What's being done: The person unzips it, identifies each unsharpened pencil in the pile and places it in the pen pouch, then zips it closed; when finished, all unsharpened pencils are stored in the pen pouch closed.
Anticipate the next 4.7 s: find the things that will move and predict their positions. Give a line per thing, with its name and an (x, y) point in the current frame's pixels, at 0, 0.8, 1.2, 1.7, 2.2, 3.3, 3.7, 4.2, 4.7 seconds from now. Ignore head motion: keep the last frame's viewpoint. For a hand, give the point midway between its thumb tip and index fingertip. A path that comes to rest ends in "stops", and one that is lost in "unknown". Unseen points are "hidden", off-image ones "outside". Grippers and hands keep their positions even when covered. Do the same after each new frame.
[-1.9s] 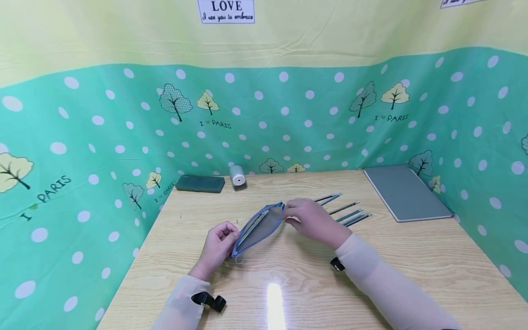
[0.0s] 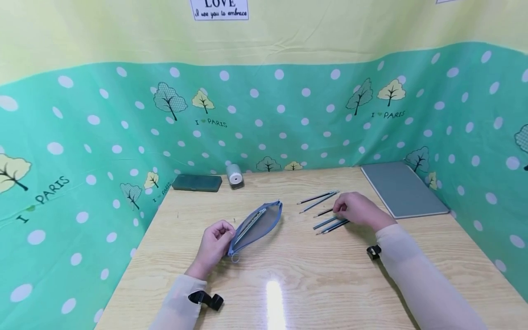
teal unsharpened pencil: (334, 219) (333, 217) (332, 218) (330, 218) (322, 210) (302, 218) (294, 224) (280, 223) (269, 224)
right hand: (334, 215) (336, 218) (336, 219) (334, 218) (326, 210) (306, 216) (296, 219) (281, 220) (270, 222)

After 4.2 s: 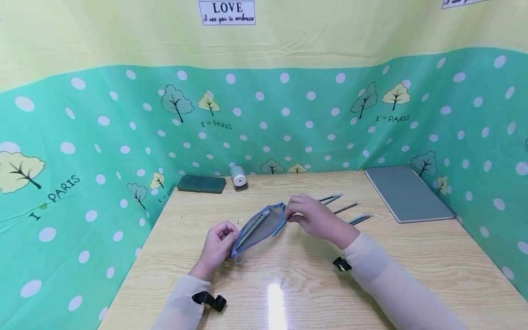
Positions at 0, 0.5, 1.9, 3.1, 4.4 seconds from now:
teal unsharpened pencil: (287, 221) (275, 223) (257, 233) (253, 234) hidden
right hand: (285, 222) (274, 223) (261, 229) (260, 231) (287, 220)

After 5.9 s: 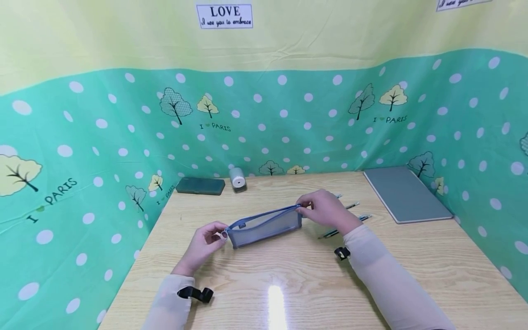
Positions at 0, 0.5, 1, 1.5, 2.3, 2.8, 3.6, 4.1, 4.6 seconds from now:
blue mesh zippered pen pouch: (264, 226) (264, 226) (259, 222) (267, 223) (269, 218) (275, 215) (279, 209) (281, 211) (283, 209)
left hand: (223, 236) (223, 233) (221, 233) (234, 242) (257, 230) stops
right hand: (294, 212) (293, 211) (289, 215) (290, 213) (273, 230) (268, 238) (271, 228) (270, 239) (265, 240)

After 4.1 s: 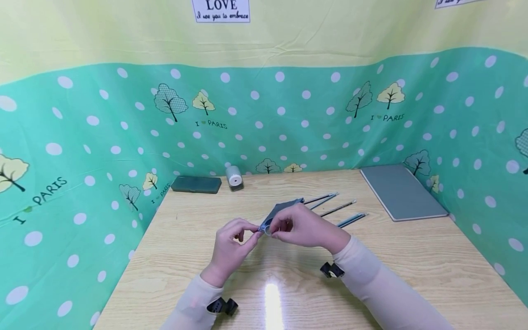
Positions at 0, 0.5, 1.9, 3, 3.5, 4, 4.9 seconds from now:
blue mesh zippered pen pouch: (279, 210) (282, 208) (265, 221) (260, 227) (257, 222) stops
left hand: (256, 233) (256, 233) (251, 233) (220, 221) (213, 218) (213, 217) (218, 222)
right hand: (268, 238) (263, 239) (271, 227) (290, 215) (301, 209) (305, 210) (299, 209)

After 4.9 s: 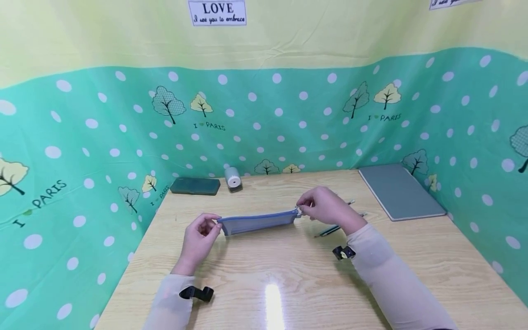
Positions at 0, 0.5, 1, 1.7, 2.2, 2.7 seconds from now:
blue mesh zippered pen pouch: (258, 223) (257, 228) (258, 235) (258, 242) stops
left hand: (216, 223) (215, 234) (214, 242) (215, 259) stops
right hand: (297, 209) (295, 226) (294, 245) (295, 263) stops

